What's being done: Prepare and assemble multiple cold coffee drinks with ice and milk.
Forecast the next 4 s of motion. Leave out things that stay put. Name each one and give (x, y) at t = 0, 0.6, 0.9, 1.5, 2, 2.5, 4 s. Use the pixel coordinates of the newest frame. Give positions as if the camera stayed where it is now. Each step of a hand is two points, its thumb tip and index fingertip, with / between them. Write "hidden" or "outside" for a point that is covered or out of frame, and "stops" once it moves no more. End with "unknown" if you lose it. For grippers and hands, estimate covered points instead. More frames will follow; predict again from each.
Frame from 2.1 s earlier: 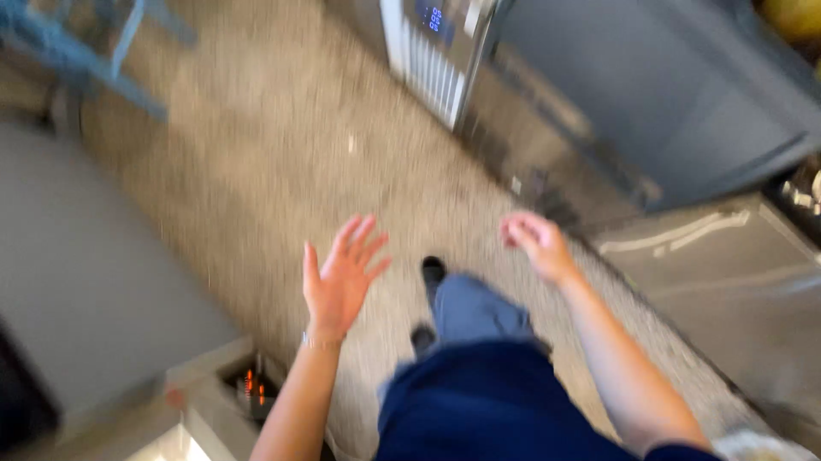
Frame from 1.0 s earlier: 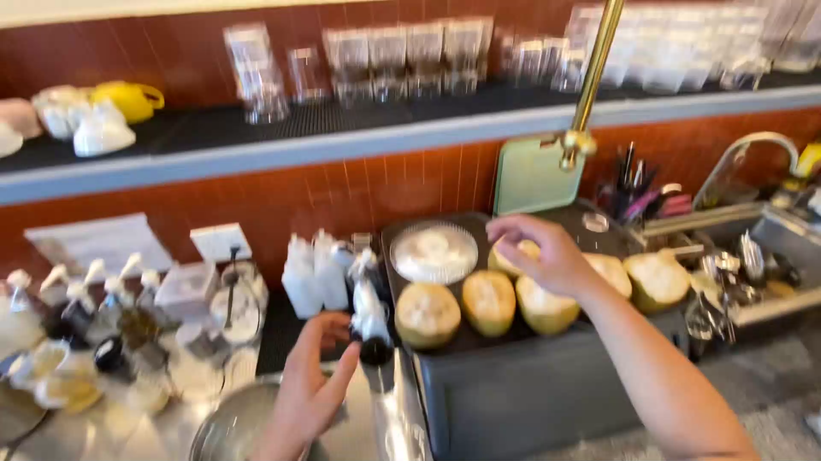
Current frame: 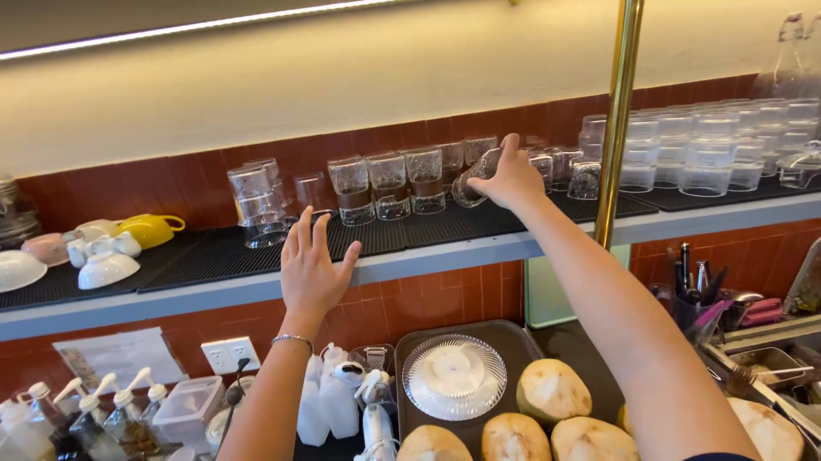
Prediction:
clear drinking glass with brown band: (477, 179) outside outside outside outside outside outside
left hand: (358, 242)/(327, 214) outside outside outside outside outside outside
right hand: (473, 184)/(510, 143) outside outside outside outside outside outside

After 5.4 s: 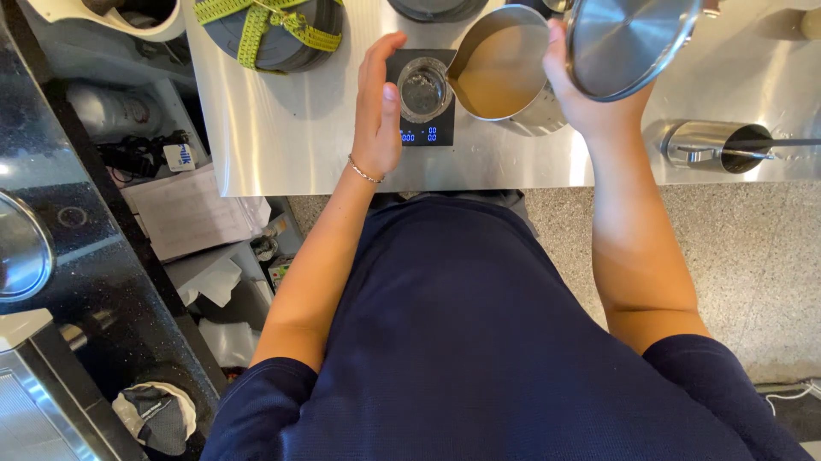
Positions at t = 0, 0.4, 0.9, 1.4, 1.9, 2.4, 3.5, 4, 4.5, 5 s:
steel pitcher with hinged lid: (511, 72) (505, 75) (523, 70) (538, 65) (536, 64) (526, 72) (505, 67) stops
right hand: (554, 35)/(575, 24) (535, 42)/(541, 46) (558, 38)/(560, 46) (582, 35)/(596, 18) (583, 38)/(609, 10) (558, 38)/(568, 39) (536, 33)/(545, 35) (549, 34)/(551, 31) (544, 34)/(548, 38) (538, 38)/(545, 36)

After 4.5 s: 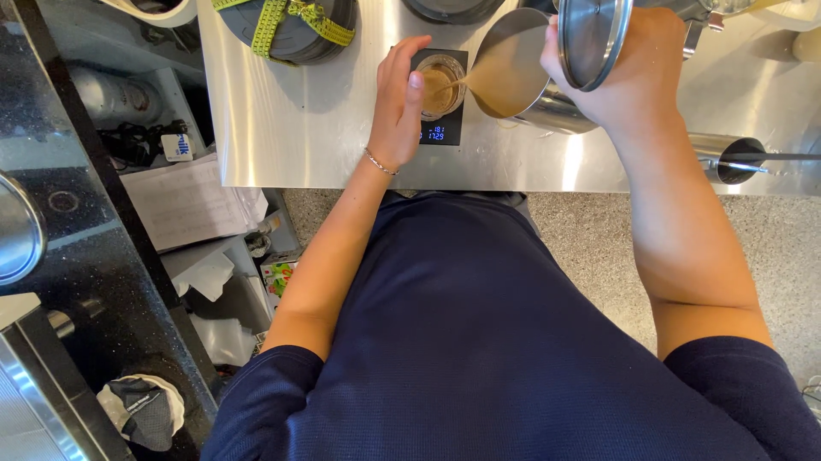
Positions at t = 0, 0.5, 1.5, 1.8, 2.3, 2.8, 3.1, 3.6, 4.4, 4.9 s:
steel pitcher with hinged lid: (527, 70) (519, 72) (515, 76) (516, 75) (517, 71) (531, 69) (554, 83) (579, 83) (567, 86) (559, 78)
left hand: (416, 74)/(426, 41) (415, 78)/(423, 43) (411, 78)/(421, 44) (411, 74)/(420, 41) (413, 73)/(422, 41) (386, 100)/(388, 72) (436, 174)/(434, 140) (447, 188)/(447, 137) (518, 166)/(511, 161) outside
right hand: (564, 35)/(568, 38) (559, 38)/(566, 36) (551, 40)/(565, 26) (551, 40)/(565, 22) (550, 38)/(568, 17) (583, 47)/(601, 32) (620, 78)/(657, 65) (637, 92)/(633, 80) (596, 95)/(604, 79) (717, 132)/(700, 96)

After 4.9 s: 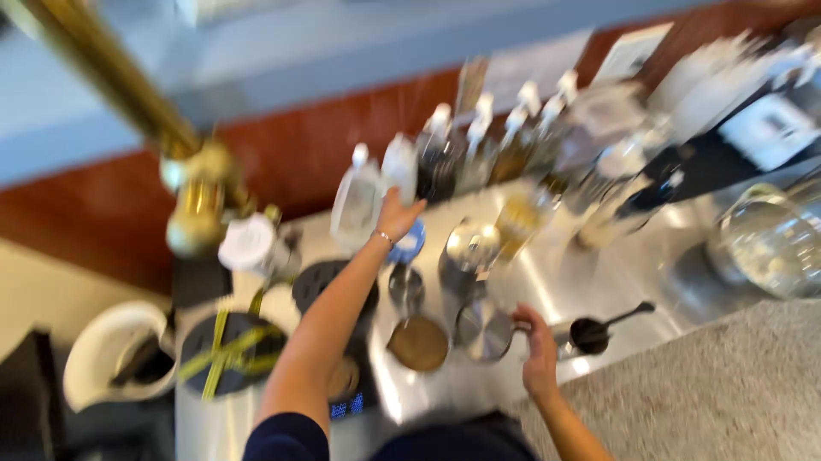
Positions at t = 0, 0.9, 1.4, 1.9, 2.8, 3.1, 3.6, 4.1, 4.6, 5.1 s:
plastic squeeze bottle of milky liquid: (399, 166) (395, 165) (399, 347) (392, 392) (410, 406) (412, 398) stops
left hand: (423, 206)/(395, 189) (405, 185)/(371, 146) (361, 360)/(340, 346) (309, 367)/(307, 363) (314, 378)/(307, 376) stops
right hand: (538, 332)/(520, 310) (551, 328)/(543, 310) (401, 375)/(403, 305) (382, 408)/(373, 368) (382, 408)/(398, 382) (384, 403)/(407, 369) (383, 400)/(401, 371) (380, 398)/(399, 367) (385, 401)/(404, 374) (386, 400)/(405, 373)

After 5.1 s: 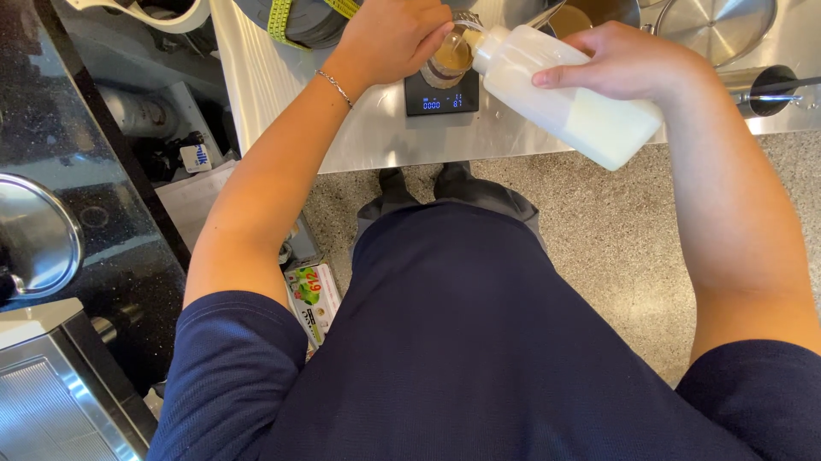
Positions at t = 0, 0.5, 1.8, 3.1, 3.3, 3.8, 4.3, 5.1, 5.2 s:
plastic squeeze bottle of milky liquid: (564, 95) (564, 96) (562, 100) (564, 98) (563, 99) (563, 101) (559, 98) (540, 110) (537, 107)
left hand: (444, 30)/(438, 32) (447, 25)/(444, 18) (454, 17)/(450, 6) (452, 14)/(451, 6) (451, 16)/(451, 6) (452, 18)/(452, 8) (454, 5)/outside (457, 13)/(457, 2) (458, 16)/(459, 3)
right hand: (540, 86)/(552, 66) (539, 87)/(552, 66) (539, 90)/(546, 73) (542, 85)/(546, 71) (541, 86)/(546, 72) (541, 87)/(545, 76) (543, 83)/(541, 71) (532, 106)/(521, 76) (531, 109)/(518, 73)

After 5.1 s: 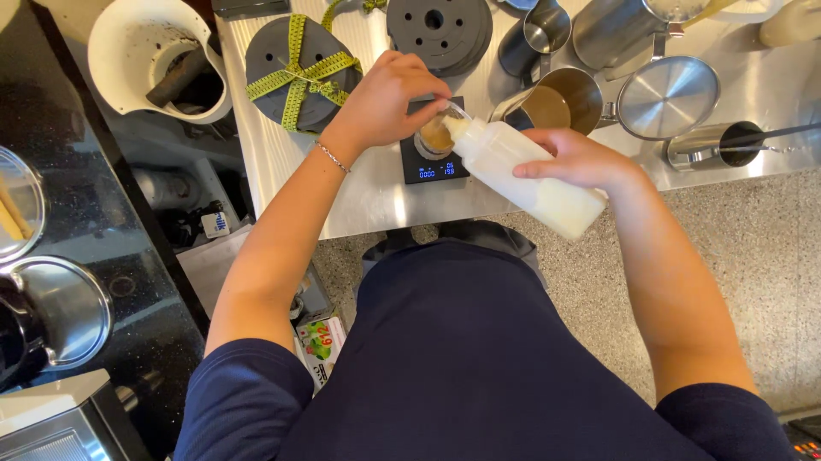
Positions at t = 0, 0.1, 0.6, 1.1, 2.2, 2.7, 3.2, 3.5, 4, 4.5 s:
clear drinking glass with brown band: (435, 134) (435, 134) (435, 134) (435, 134) (435, 134) (435, 134) (435, 134) (438, 132) (453, 112) outside
plastic squeeze bottle of milky liquid: (526, 175) (523, 174) (513, 169) (506, 158) outside outside stops
left hand: (443, 105)/(443, 97) (445, 108)/(445, 98) (440, 107)/(441, 97) (448, 96)/(448, 80) outside outside (428, 149)/(404, 92) (446, 173)/(415, 108) (472, 136)/(452, 85) outside
right hand: (518, 173)/(507, 146) (517, 176)/(504, 143) (511, 175)/(496, 135) (508, 162)/(490, 121) outside (550, 35)/(534, 32) (646, 133)/(630, 136) (619, 172)/(608, 172) (739, 174)/(726, 174) outside

